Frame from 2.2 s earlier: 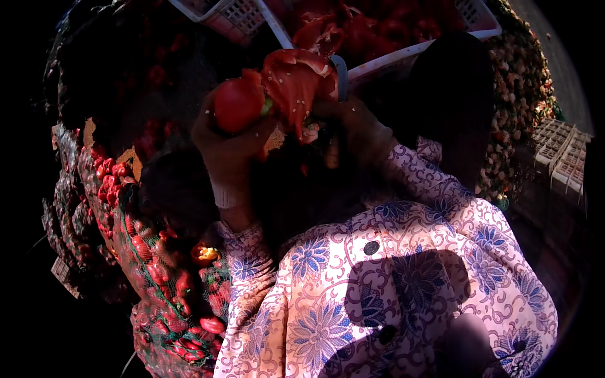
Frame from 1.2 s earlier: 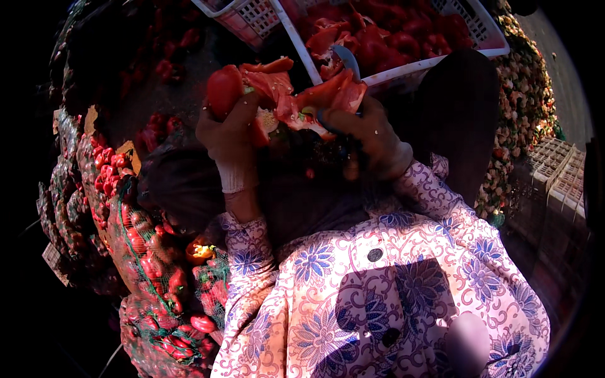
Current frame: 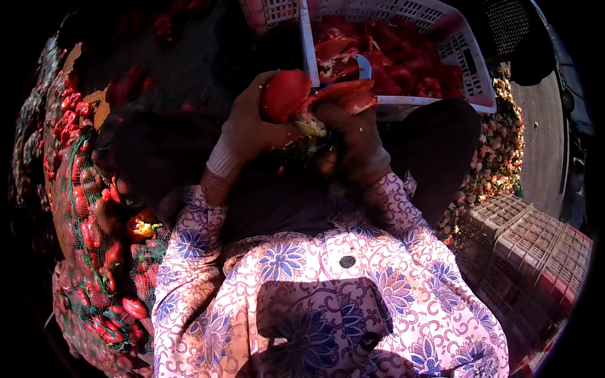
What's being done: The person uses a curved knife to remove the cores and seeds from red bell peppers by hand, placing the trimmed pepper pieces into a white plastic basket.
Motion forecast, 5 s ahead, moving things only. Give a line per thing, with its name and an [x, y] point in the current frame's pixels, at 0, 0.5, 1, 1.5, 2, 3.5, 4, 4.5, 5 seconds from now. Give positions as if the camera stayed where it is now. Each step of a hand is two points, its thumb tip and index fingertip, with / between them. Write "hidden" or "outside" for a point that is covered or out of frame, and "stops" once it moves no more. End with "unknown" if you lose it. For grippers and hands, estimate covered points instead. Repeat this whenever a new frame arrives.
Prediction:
curved knife: [364, 68] [416, 41] [272, 93] [263, 95] [332, 61] [361, 25] [484, 48] [374, 48] [367, 59]
red bell pepper: [302, 97] [262, 78] [265, 81] [256, 97] [250, 93] [248, 67] [419, 24] hidden hidden
left hand: [292, 126]/[281, 79] [267, 104]/[265, 77] [265, 94]/[267, 71] [275, 123]/[262, 78] [265, 114]/[251, 72] [226, 128]/[202, 14] [379, 53]/outside [109, 87]/[107, 85] [118, 105]/[118, 108]
right hand: [318, 117]/[315, 105] [394, 62]/[412, 41] [273, 138]/[273, 85] [267, 121]/[272, 91] [305, 102]/[304, 97] [313, 78]/[315, 26] [437, 51]/[438, 41] [347, 62]/[345, 50] [341, 96]/[363, 74]

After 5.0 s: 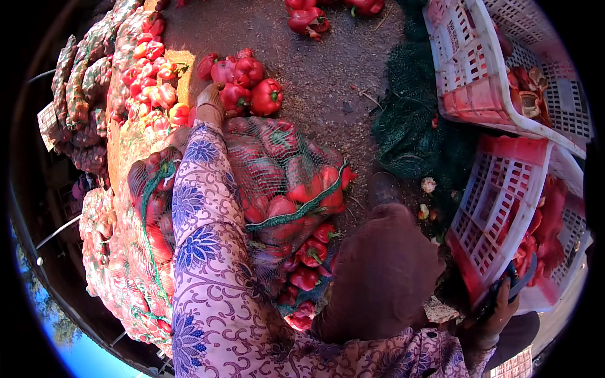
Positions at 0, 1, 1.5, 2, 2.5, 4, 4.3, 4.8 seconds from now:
curved knife: [523, 279] [533, 303] [477, 331] [505, 342] [516, 324] [506, 314] [506, 333] [522, 336]
red bell pepper: hidden [531, 331] [509, 358] [485, 356] [482, 345] [497, 327] [503, 325] [530, 318]
left hand: [223, 87]/[221, 87] [500, 316]/[558, 195] [497, 344]/[529, 295] [477, 358]/[495, 326] [469, 342]/[486, 326] [493, 326]/[511, 285] [510, 305]/[522, 275] [516, 170]/[516, 138]
right hand: [486, 303]/[512, 275] [509, 325]/[509, 309] [464, 345]/[471, 326] [468, 361]/[486, 343] [462, 350]/[487, 327] [462, 337]/[478, 323] [460, 356]/[475, 346] [509, 345]/[516, 330]

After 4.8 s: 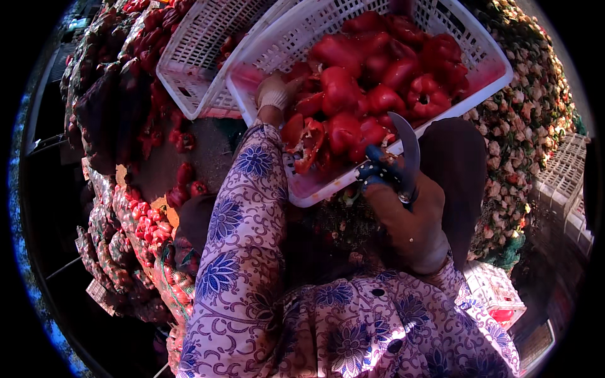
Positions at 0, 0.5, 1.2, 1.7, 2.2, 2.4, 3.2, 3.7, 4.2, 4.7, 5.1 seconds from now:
curved knife: [410, 156] [441, 132] [442, 148] [450, 142] [452, 136] [454, 130] [478, 119] [474, 115] [475, 115] [449, 108] [404, 106]
left hand: [304, 84]/[286, 72] [318, 92]/[289, 74] [426, 53]/[425, 23] [425, 54]/[423, 47] [450, 109]/[458, 90] [448, 101]/[457, 83] [407, 95]/[408, 68] [374, 139]/[366, 112] [363, 108]/[358, 88] [347, 115]/[325, 93] [309, 94]/[294, 92]
right hand: [375, 185]/[376, 162] [400, 147]/[395, 135] [414, 166]/[405, 140] [432, 147]/[417, 124] [437, 149]/[420, 129] [441, 140]/[423, 120] [449, 126]/[430, 114] [444, 122]/[427, 109] [445, 122]/[427, 109] [427, 112]/[407, 108] [391, 123]/[372, 113]

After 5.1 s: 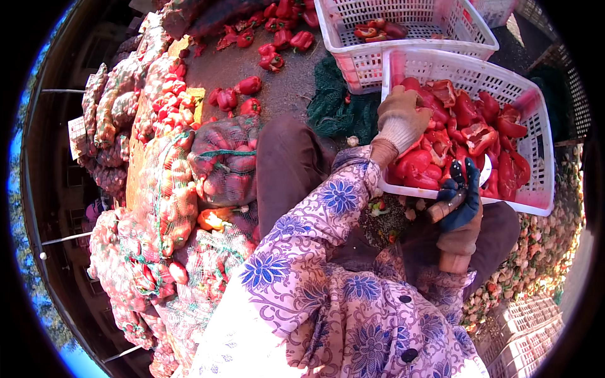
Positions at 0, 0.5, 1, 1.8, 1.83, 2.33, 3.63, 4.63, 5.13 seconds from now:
curved knife: [485, 172] [426, 185] [332, 137] [354, 101] [360, 102] [353, 100] [297, 142] [428, 103] [323, 102]
red bell pepper: [249, 85] [249, 85] [249, 85] [249, 85] [249, 85] [260, 85] [277, 185] [319, 128] [308, 143]
left hand: [424, 114]/[411, 103] [195, 142]/[208, 140] [214, 149]/[218, 148] [239, 93]/[242, 102] [240, 92]/[243, 101] [253, 80]/[258, 79] [267, 183]/[281, 158] [330, 130]/[322, 84] [331, 176]/[301, 99]
right hand: [472, 176]/[461, 161] [408, 227]/[381, 181] [344, 194]/[308, 156] [327, 138]/[341, 128] [332, 139]/[347, 129] [328, 130]/[337, 124] [275, 194]/[283, 164] [390, 130]/[401, 118] [306, 154]/[305, 126]

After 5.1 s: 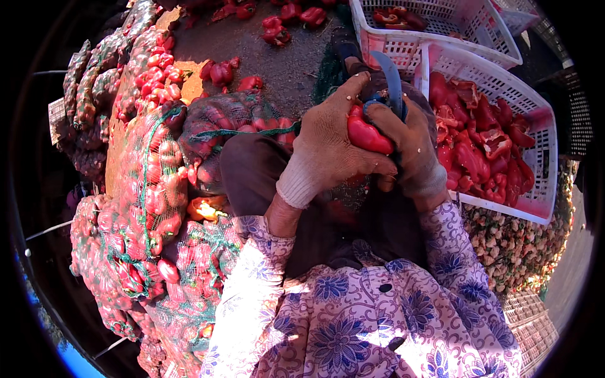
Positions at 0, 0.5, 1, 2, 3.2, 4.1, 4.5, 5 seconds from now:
curved knife: [393, 85] [468, 97] [496, 147] hidden [348, 52] [329, 115] [510, 131] [510, 155]
red bell pepper: [369, 130] [387, 144] hidden hidden hidden hidden hidden hidden
red bell pepper: [221, 73] [221, 73] [221, 73] [221, 77] [288, 86] [286, 109] [467, 115] [469, 142]
left hand: [388, 171]/[359, 75] [415, 148]/[413, 94] [360, 37]/[362, 32] [223, 75]/[220, 80] [266, 109]/[266, 76] [292, 113]/[269, 79] [472, 122]/[477, 110] [466, 106]/[475, 112]
right hand: [363, 143]/[367, 109] [419, 165]/[442, 116] [482, 161]/[479, 160] [411, 69]/[416, 68] [326, 89]/[323, 77] [332, 153]/[332, 153] [488, 151]/[479, 144] [478, 174]/[480, 159]

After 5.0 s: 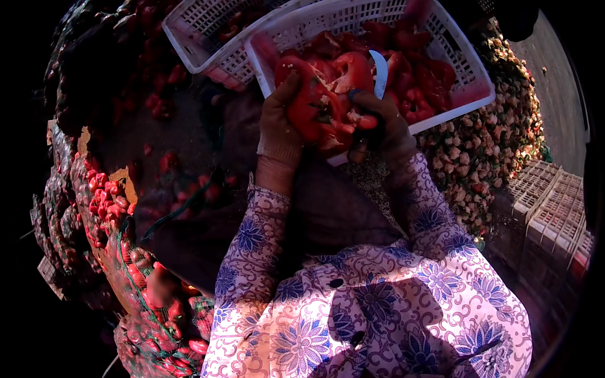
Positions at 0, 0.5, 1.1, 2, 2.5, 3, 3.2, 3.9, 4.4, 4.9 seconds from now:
curved knife: [380, 76] [399, 90] [403, 85] [402, 89] [233, 200] [127, 190] [172, 216] [137, 196] [154, 180] [165, 254]
red bell pepper: [326, 99] [325, 93] [320, 86] [296, 88] hidden hidden hidden hidden hidden hidden
red bell pepper: hidden hidden hidden hidden [250, 292] [250, 292] [250, 292] [250, 292] [244, 279] [164, 335]
left hand: [289, 75]/[311, 69] [298, 74]/[319, 73] [300, 61]/[312, 58] [313, 66]/[299, 66] [123, 242]/[130, 231] [233, 299]/[234, 295] [271, 280]/[275, 277] [294, 279]/[292, 278] [265, 256]/[263, 263] [188, 304]/[174, 295]
right hand: [356, 121]/[349, 106] [350, 121]/[365, 99] [376, 99]/[390, 77] [389, 137]/[382, 115] [265, 240]/[235, 207] [172, 236]/[150, 184] [211, 248]/[184, 209] [199, 231]/[171, 190] [200, 211]/[178, 177] [185, 273]/[190, 262]

